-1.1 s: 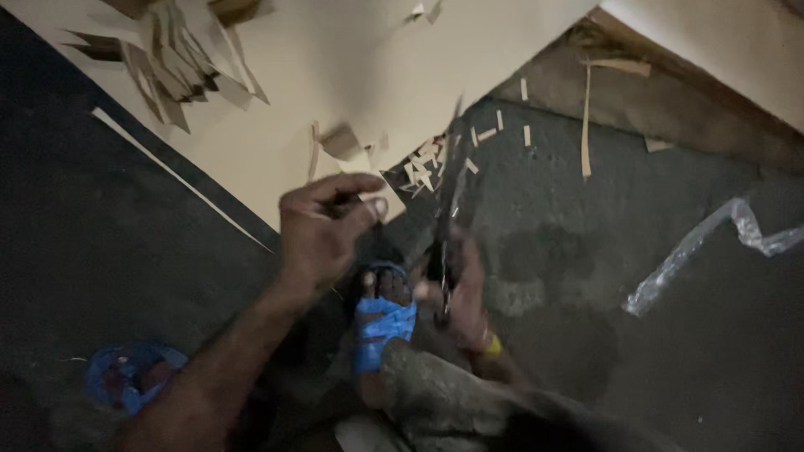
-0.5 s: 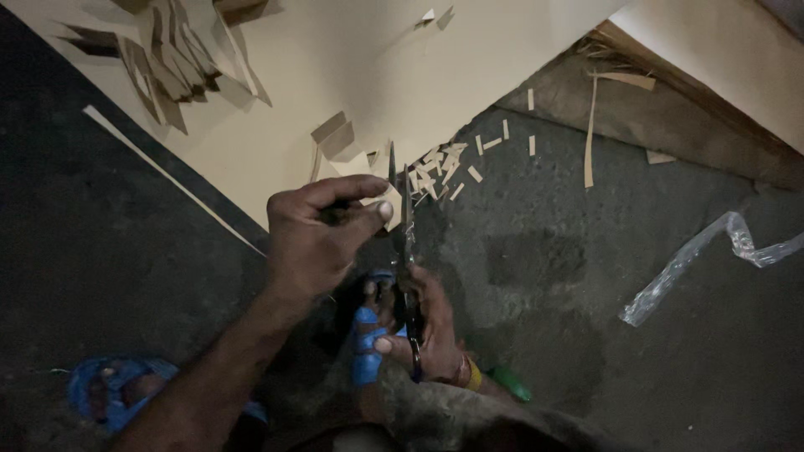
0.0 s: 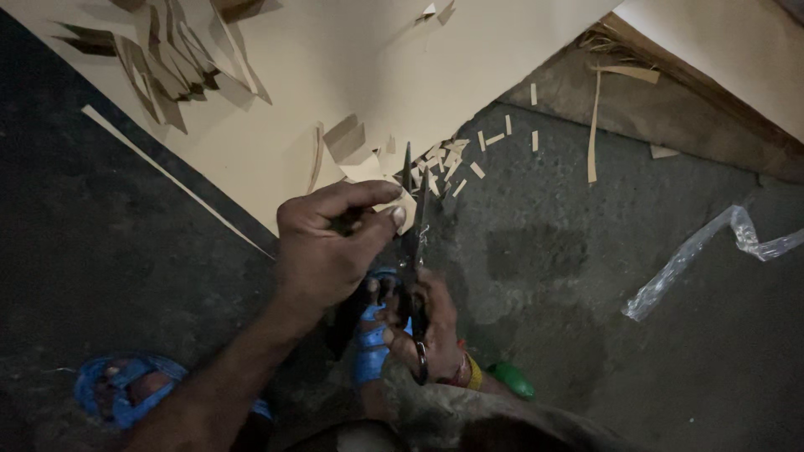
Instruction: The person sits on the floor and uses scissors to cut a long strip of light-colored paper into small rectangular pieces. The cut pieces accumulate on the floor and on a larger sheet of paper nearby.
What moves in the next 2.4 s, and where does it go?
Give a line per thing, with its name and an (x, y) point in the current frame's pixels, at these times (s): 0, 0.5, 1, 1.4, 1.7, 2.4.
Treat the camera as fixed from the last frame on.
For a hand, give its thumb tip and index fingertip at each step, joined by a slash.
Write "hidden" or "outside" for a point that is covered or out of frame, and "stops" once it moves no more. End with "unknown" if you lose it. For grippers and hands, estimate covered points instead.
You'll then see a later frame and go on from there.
large metal scissors: (417, 255) (407, 246) (410, 258) (400, 259) (403, 260) (473, 215)
folded tan paper strip: (367, 172) (371, 163) (362, 136) (410, 161) (414, 167) (379, 137)
left hand: (394, 214)/(395, 192) (395, 213)/(394, 179) (373, 197)/(355, 180) (378, 211)/(375, 195) (378, 218)/(378, 203) (356, 197)/(344, 157)
right hand: (386, 332)/(409, 269) (378, 320)/(404, 271) (384, 348)/(391, 274) (383, 344)/(390, 273) (381, 339)/(390, 285) (430, 276)/(443, 245)

